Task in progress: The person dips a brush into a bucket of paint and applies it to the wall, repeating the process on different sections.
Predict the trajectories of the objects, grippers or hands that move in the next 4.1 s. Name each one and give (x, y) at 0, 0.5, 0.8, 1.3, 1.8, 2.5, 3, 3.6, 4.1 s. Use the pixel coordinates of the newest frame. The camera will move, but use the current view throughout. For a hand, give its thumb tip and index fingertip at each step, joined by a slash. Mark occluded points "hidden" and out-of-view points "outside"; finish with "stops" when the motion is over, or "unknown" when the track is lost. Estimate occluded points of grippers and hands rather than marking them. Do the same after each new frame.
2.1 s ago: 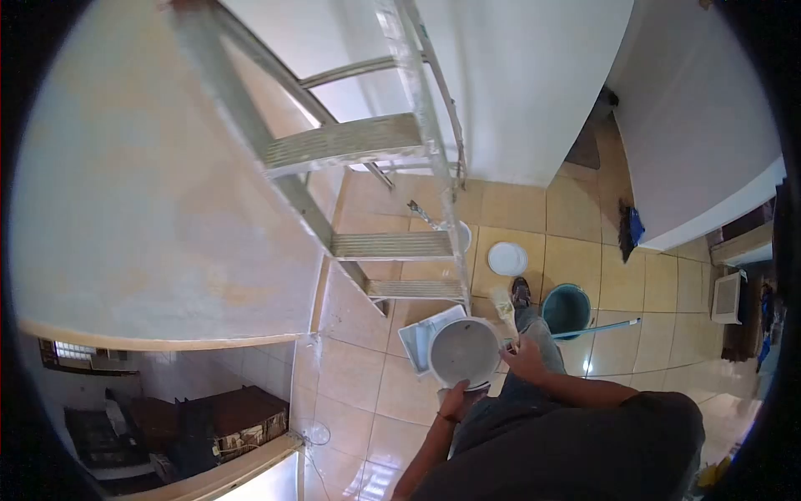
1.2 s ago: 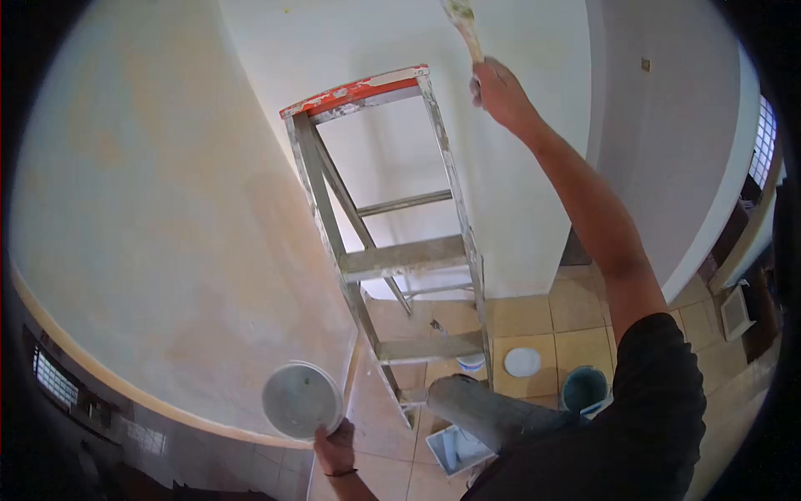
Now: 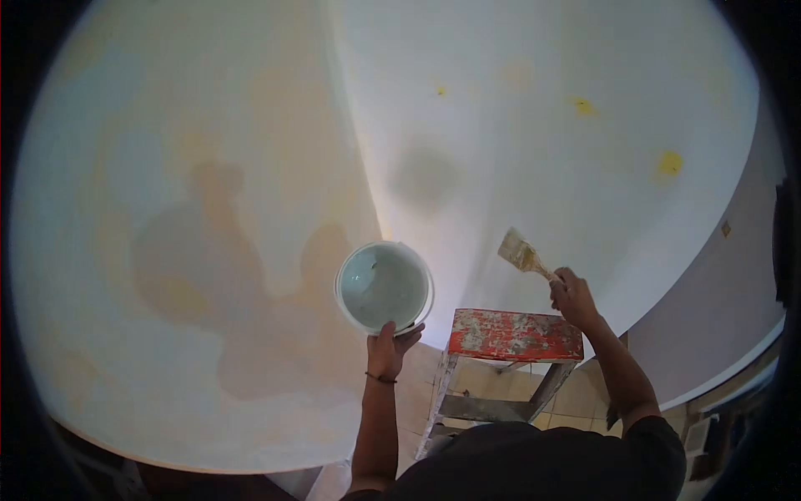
white paint bucket with blue label: (384, 288) (399, 271) (409, 260) (416, 244) (417, 241) (403, 231) (396, 218) (397, 230) (398, 232)
paintbrush with red-tipped handle: (531, 261) (419, 281) (408, 267) (416, 248) (404, 246) (416, 226) (458, 209) (432, 54) (425, 57)
left hand: (390, 323)/(394, 312) (404, 307)/(408, 295) (409, 298)/(411, 284) (415, 281)/(419, 270) (416, 277)/(420, 267) (409, 263)/(411, 254) (403, 252)/(408, 242) (405, 263)/(407, 252) (405, 265)/(406, 253)
right hand: (554, 283)/(552, 282) (447, 284)/(440, 275) (421, 272)/(420, 270) (426, 257)/(427, 255) (407, 248)/(413, 245) (438, 205)/(433, 220) (495, 191)/(478, 200) (430, 41)/(443, 46) (418, 46)/(435, 48)

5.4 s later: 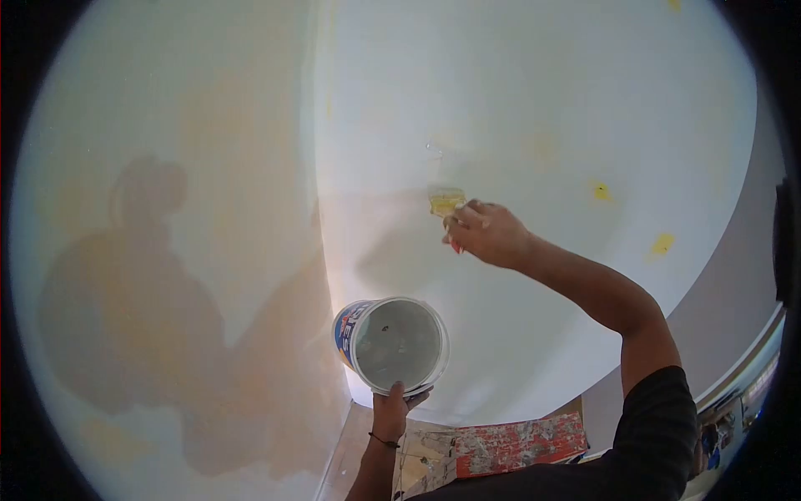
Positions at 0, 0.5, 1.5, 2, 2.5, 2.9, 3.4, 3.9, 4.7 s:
paintbrush with red-tipped handle: (449, 210) (448, 157) (458, 129) (422, 204) (471, 182) (467, 142) (470, 143) (462, 174) (451, 181)
right hand: (452, 241)/(452, 224) (454, 185)/(455, 180) (462, 121)/(470, 123) (434, 235)/(428, 224) (485, 215)/(477, 204) (491, 171)/(491, 170) (492, 172)/(487, 165) (479, 202)/(479, 193) (453, 217)/(455, 202)

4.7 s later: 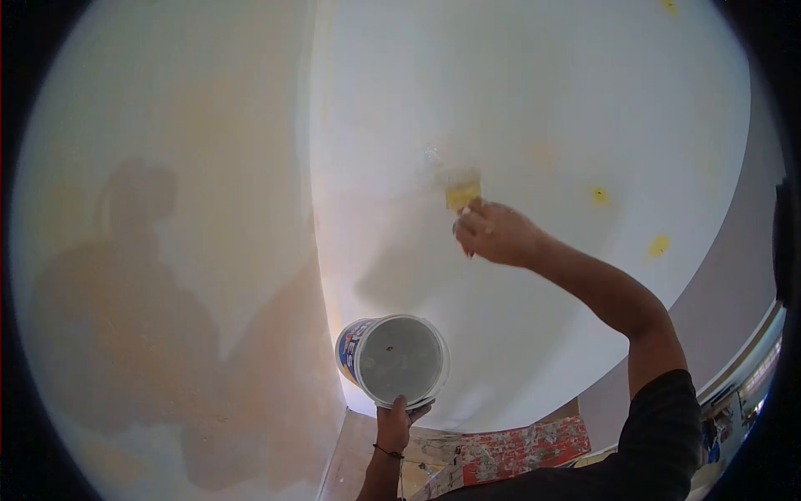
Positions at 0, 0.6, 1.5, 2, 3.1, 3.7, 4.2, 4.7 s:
paintbrush with red-tipped handle: (464, 204) (433, 114) (431, 191) (490, 146) (482, 123) (442, 213) (447, 90) (420, 203)
right hand: (464, 241)/(468, 227) (431, 123)/(435, 120) (439, 197)/(441, 189) (506, 173)/(504, 159) (505, 160)/(492, 148) (455, 237)/(448, 223) (453, 99)/(453, 91) (426, 231)/(423, 218)

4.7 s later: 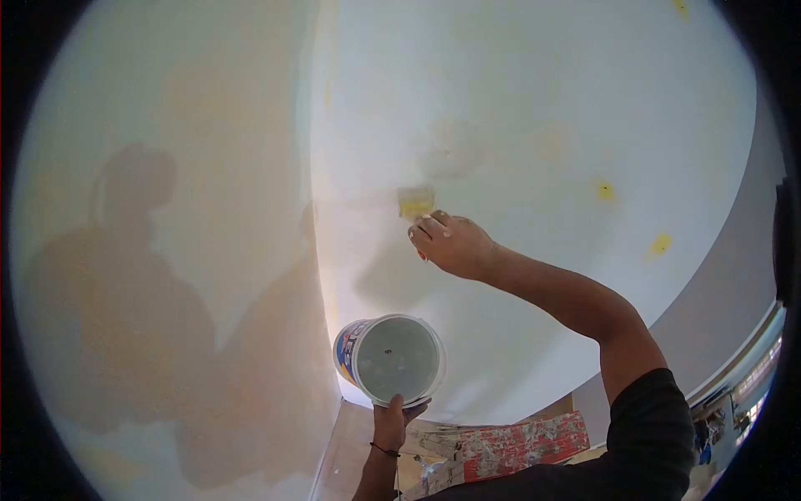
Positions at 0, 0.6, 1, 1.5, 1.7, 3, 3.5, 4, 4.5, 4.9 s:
paintbrush with red-tipped handle: (418, 213) (487, 137) (457, 136) (577, 248) (609, 264) (505, 183) (475, 207) (480, 166) (455, 239) (446, 154)
right hand: (423, 241)/(421, 228) (494, 154)/(490, 143) (492, 164)/(476, 158) (591, 268)/(588, 257) (615, 276)/(615, 266) (503, 212)/(509, 200) (475, 243)/(470, 225) (485, 184)/(486, 177) (462, 260)/(461, 245) (454, 188)/(452, 170)

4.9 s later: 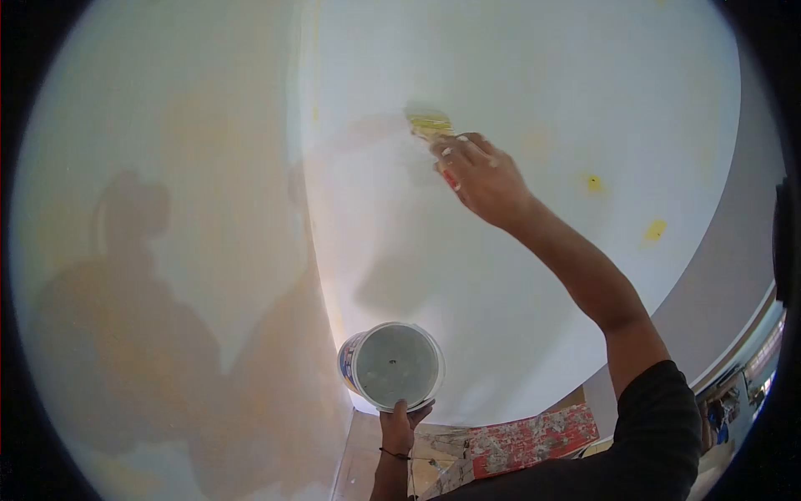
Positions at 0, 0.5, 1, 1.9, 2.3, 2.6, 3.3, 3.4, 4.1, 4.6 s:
white paint bucket with blue label: (393, 366) (392, 366) (394, 365) (396, 367) (401, 364) (414, 364) (446, 363) (446, 361) (449, 361) (454, 357)
paintbrush with red-tipped handle: (436, 137) (401, 226) (499, 150) (541, 210) (616, 223) (606, 198) (639, 145) (640, 138) (644, 150) (595, 163)
left hand: (403, 400)/(404, 388) (402, 401)/(404, 388) (404, 402)/(404, 389) (402, 400)/(403, 389) (407, 398)/(402, 386) (426, 403)/(419, 387) (462, 405)/(448, 388) (463, 404)/(449, 387) (464, 402)/(445, 386) (469, 401)/(449, 384)
right hand: (446, 170)/(443, 152) (412, 237)/(408, 227) (511, 157)/(510, 149) (550, 225)/(551, 216) (614, 251)/(619, 236) (604, 231)/(605, 219) (642, 164)/(641, 152) (642, 166)/(643, 152) (646, 172)/(645, 159) (587, 189)/(592, 173)

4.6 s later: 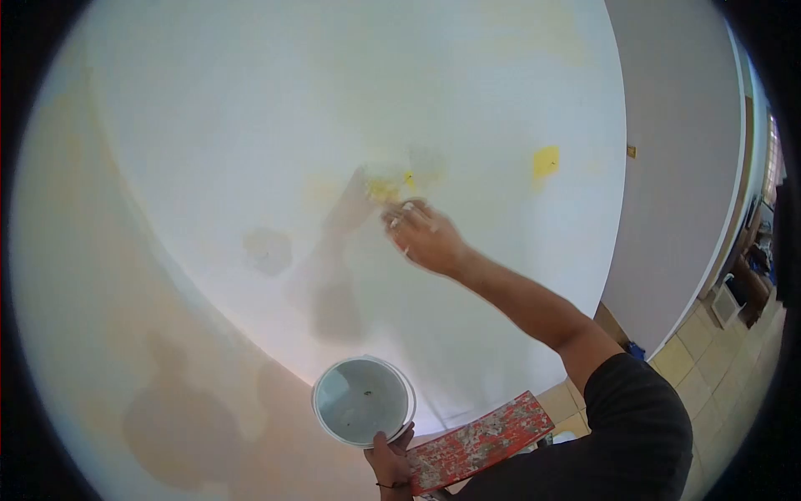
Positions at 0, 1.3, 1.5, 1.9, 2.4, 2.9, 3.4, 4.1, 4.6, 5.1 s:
white paint bucket with blue label: (363, 401) (365, 399) (365, 399) (363, 400) (367, 399) (368, 398) (372, 394) (385, 389) stops
paintbrush with red-tipped handle: (390, 199) (486, 194) (472, 191) (418, 213) (441, 201) (499, 191) (384, 291) (376, 383) (374, 374) (373, 383)
left hand: (379, 432)/(373, 418) (380, 429)/(381, 420) (380, 428)/(379, 419) (378, 429)/(379, 421) (381, 428)/(380, 419) (382, 427)/(381, 418) (386, 427)/(382, 412) (400, 424)/(393, 410) stops
right hand: (396, 229)/(388, 216) (493, 200)/(494, 194) (467, 217)/(468, 207) (423, 234)/(425, 224) (432, 237)/(433, 225) (500, 199)/(502, 194) (398, 312)/(395, 300) (392, 395)/(383, 390) (382, 389)/(375, 383) (385, 397)/(377, 390)

